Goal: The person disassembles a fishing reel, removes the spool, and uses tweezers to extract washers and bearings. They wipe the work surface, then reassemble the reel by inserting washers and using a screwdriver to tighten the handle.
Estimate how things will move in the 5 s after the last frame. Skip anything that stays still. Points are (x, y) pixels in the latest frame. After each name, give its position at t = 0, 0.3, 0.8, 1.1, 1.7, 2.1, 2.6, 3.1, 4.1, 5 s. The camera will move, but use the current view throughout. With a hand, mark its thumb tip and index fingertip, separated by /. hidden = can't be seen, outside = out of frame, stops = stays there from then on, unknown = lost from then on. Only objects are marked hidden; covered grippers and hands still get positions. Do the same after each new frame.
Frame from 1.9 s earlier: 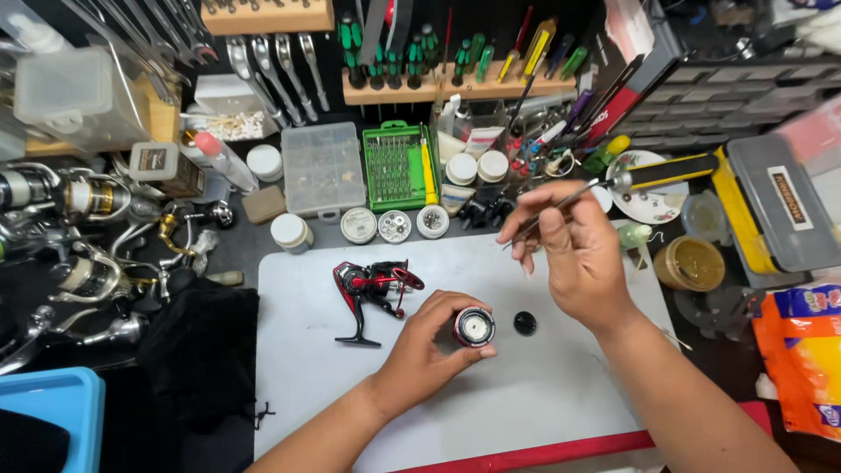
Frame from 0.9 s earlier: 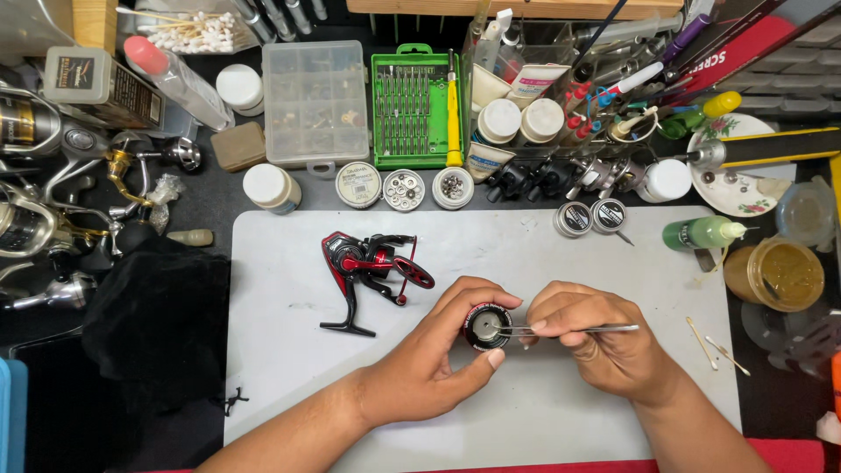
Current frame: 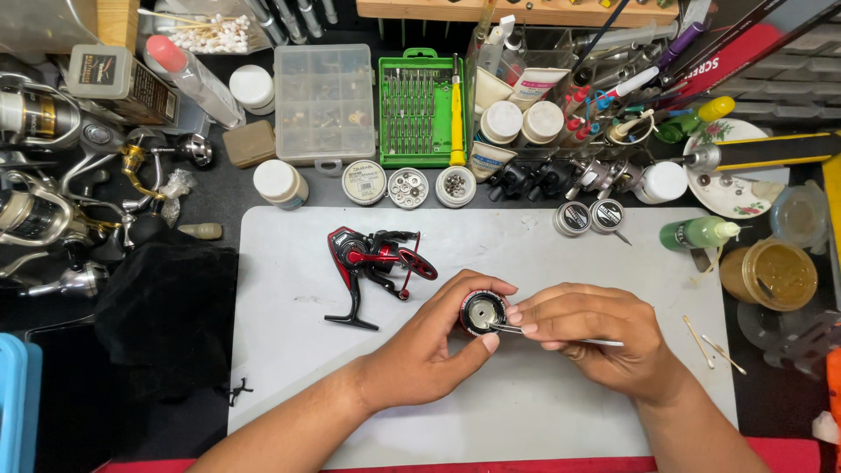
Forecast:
black and red reel spool: (482, 313) (487, 320) (485, 318) (489, 329) (487, 320) (482, 315) (480, 315) (482, 316) (478, 303) (479, 305)
metal tweezers: (559, 336) (560, 324) (564, 306) (594, 287) (538, 266) (556, 313) (542, 328) (550, 321) (565, 318) (535, 330)
wire retaining clip: hidden hidden hidden (513, 277) (480, 243) stops
shiny silver drag washer: (482, 314) (488, 319) (487, 316) (493, 328) (487, 320) (482, 314) (481, 314) (484, 312) (509, 273) (509, 273)
left hand: (492, 335)/(510, 291) (499, 345)/(519, 298) (500, 340)/(514, 300) (505, 351)/(517, 319) (500, 343)/(512, 312) (499, 334)/(507, 305) (498, 335)/(502, 309) (499, 337)/(502, 311) (500, 325)/(503, 284) (500, 323)/(504, 286)
right hand: (546, 344)/(529, 332) (548, 327)/(531, 325) (559, 310)/(538, 309) (579, 292)/(562, 288) (518, 271)/(511, 257) (549, 320)/(534, 313) (538, 332)/(522, 324) (539, 324)/(529, 317) (550, 322)/(535, 309) (536, 329)/(514, 320)

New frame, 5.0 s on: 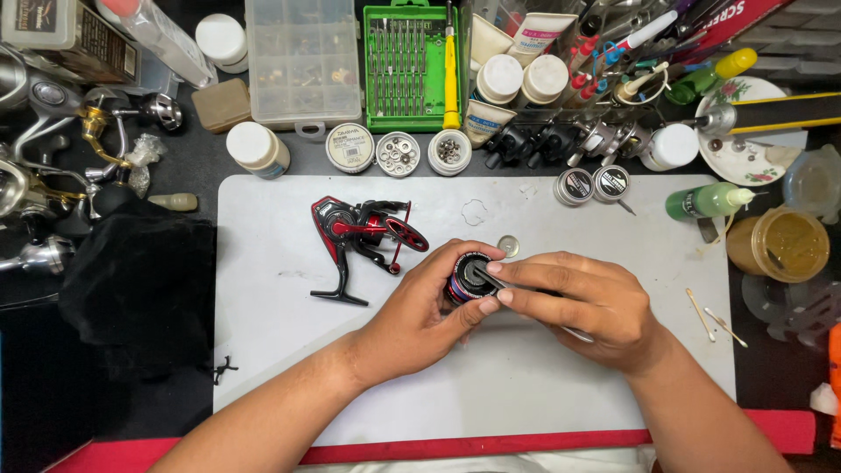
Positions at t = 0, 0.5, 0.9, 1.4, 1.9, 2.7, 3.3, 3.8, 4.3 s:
metal tweezers: (532, 305) (583, 247) (586, 249) (537, 303) (571, 281) (592, 264) (545, 300) (549, 303) (600, 283)
black drag washer: (474, 273) (528, 225) (514, 234) stops
black drag washer: hidden (476, 276) (473, 277) (472, 280) (490, 281) (507, 251) stops
left hand: (495, 298)/(500, 259) (497, 304)/(504, 256) (494, 302)/(501, 257) (496, 307)/(506, 263) (497, 311)/(508, 267) (495, 302)/(505, 264) (496, 311)/(506, 270) (498, 316)/(510, 275) (501, 316)/(511, 270)
right hand: (534, 303)/(510, 294) (563, 243)/(550, 237) (572, 255)/(557, 241) (536, 309)/(510, 297) (567, 287)/(552, 285) (578, 273)/(562, 266) (536, 305)/(514, 296) (538, 308)/(519, 299) (589, 288)/(566, 280)

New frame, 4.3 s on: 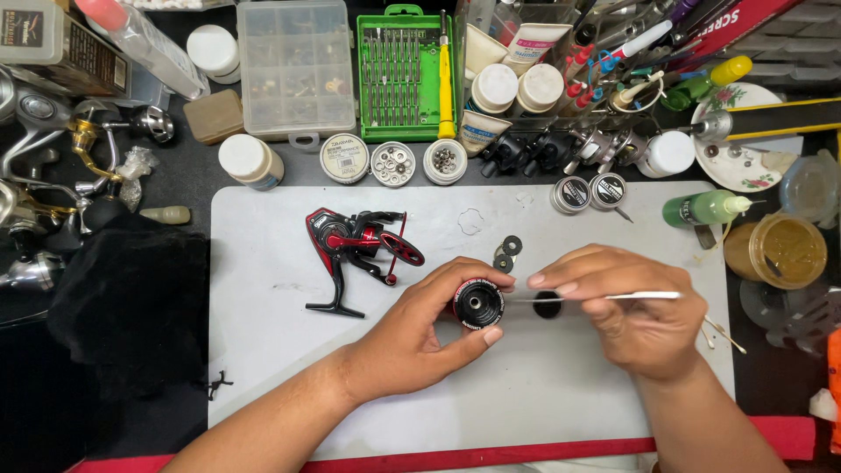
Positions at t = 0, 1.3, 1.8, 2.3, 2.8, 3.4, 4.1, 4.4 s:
black and red reel spool: (478, 304) (504, 362) stops
metal tweezers: (598, 297) hidden (534, 247) (562, 252) (555, 255) (546, 257) (535, 218) (531, 221)
wire retaining clip: (470, 222) (470, 222) (470, 222) (470, 222) (470, 222) (470, 222) (471, 222) (453, 223)
black drag washer: (503, 263) (510, 263) (517, 267) (522, 264) (507, 264) (517, 266) (516, 223) (511, 223)
black drag washer: hidden hidden hidden hidden hidden (493, 271) (492, 226) (487, 226)
left hand: (498, 331)/(507, 283) (486, 302)/(487, 308) (485, 295)/(483, 304) (494, 288)/(501, 269) (489, 282)/(495, 271) (483, 276)/(488, 273) (476, 309)/(480, 240) (470, 308)/(461, 235)
right hand: (586, 303)/(563, 293) (504, 278)/(518, 248) (514, 281)/(520, 262) (517, 281)/(521, 258) (502, 274)/(511, 261) (507, 279)/(503, 264) (509, 229)/(503, 218) (499, 225)/(491, 217)

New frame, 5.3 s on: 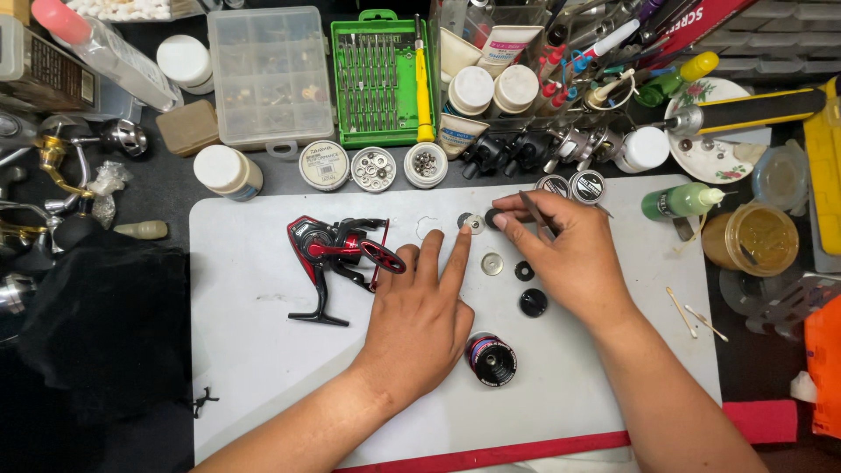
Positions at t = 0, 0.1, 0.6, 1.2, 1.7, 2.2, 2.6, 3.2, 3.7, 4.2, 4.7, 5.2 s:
metal tweezers: (539, 215) (533, 219) (542, 225) (537, 245) (550, 228) (533, 224) (540, 220) (538, 221) (517, 249) (520, 250) (565, 222) (567, 233)
shiny silver drag washer: (491, 264) (491, 264) (491, 264) (491, 264) (491, 264) (491, 264) (491, 264) (491, 264) (493, 262) (499, 264) (525, 226) (522, 223)
black drag washer: (524, 271) (524, 271) (524, 271) (526, 270) (519, 244) (502, 228) (499, 225) (507, 225) stops
left hand: (459, 304)/(464, 229) (459, 304)/(465, 229) (457, 306)/(466, 228) (458, 311)/(493, 253) (458, 312)/(489, 259) (459, 313)/(489, 256) (463, 302)/(484, 236) (460, 311)/(484, 250) (455, 317)/(483, 258) (458, 319)/(489, 260) (451, 319)/(444, 243) (452, 305)/(449, 233)
right hand: (498, 220)/(495, 202) (494, 221)/(490, 208) (507, 222)/(501, 218) (526, 276)/(530, 259) (519, 241)/(514, 227) (503, 225)/(502, 219) (509, 218)/(504, 210) (517, 224)/(517, 212) (492, 271)/(500, 254) (500, 271)/(503, 254) (533, 221)/(530, 213) (537, 237)/(536, 231)

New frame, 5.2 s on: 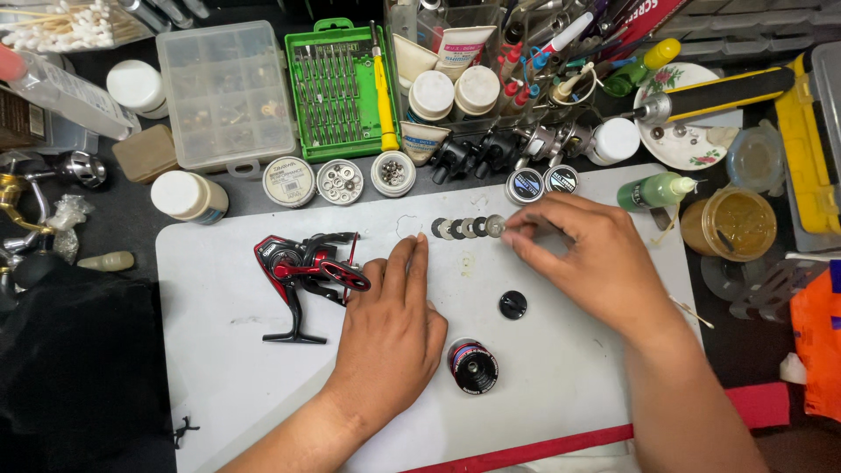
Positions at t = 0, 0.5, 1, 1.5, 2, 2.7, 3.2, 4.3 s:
black and red reel spool: (472, 367) (472, 367) (475, 368) (472, 376) hidden hidden hidden (363, 360)
metal tweezers: (547, 229) (526, 258) (506, 286) (486, 313) (512, 335) (512, 335) (512, 335) (452, 378)
round black drag knob: (513, 305) (518, 274) (524, 221) stops
white tissue: hidden outside outside outside outside outside (715, 419) (489, 254)
left hand: (429, 312)/(421, 240) (439, 317)/(444, 270) (502, 434)/(496, 331) (499, 412)/(497, 369) (694, 401)/(701, 358) outside (602, 456)/(628, 438) (398, 386)/(424, 378)
right hand: (508, 238)/(506, 232) (519, 299)/(517, 268) (519, 239)/(537, 216) (538, 343)/(525, 324) outside outside outside (507, 320)/(484, 271)

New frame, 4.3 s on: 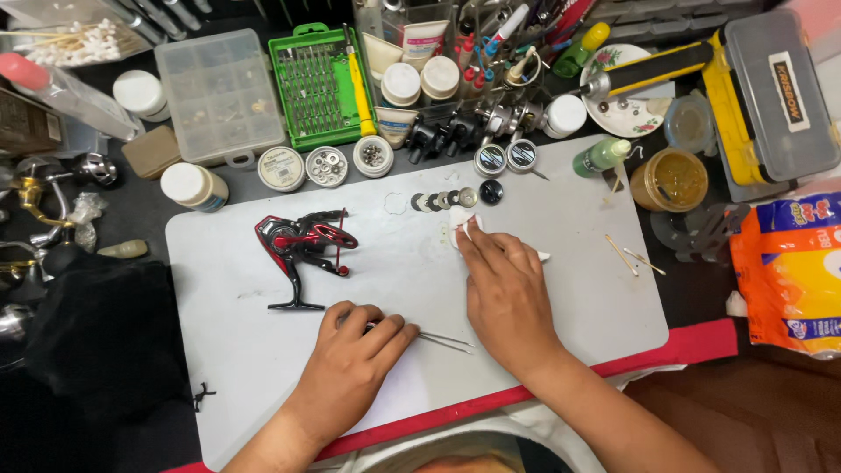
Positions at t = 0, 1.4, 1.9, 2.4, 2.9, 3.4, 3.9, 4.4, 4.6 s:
metal tweezers: (440, 339) (436, 348) (426, 378) (428, 367) (420, 380) (427, 372) (435, 347) (479, 295) (491, 296)
white tissue: (465, 226) (571, 235) (454, 308) (593, 311) (485, 300) (576, 306) (625, 280) (535, 282) (545, 283)
left hand: (388, 333)/(411, 326) (391, 337)/(416, 335) (401, 355)/(409, 360) (405, 354)/(411, 355) (401, 360)/(405, 367) (406, 357)/(410, 361) (421, 353)/(414, 346) (484, 304)/(477, 303) (486, 303)/(479, 301)
right hand: (480, 273)/(457, 231) (547, 297)/(567, 245) (438, 367)/(416, 319) (590, 353)/(580, 317) (520, 342)/(467, 316) (591, 339)/(570, 314) (644, 338)/(623, 293) (513, 315)/(509, 289) (546, 312)/(534, 292)

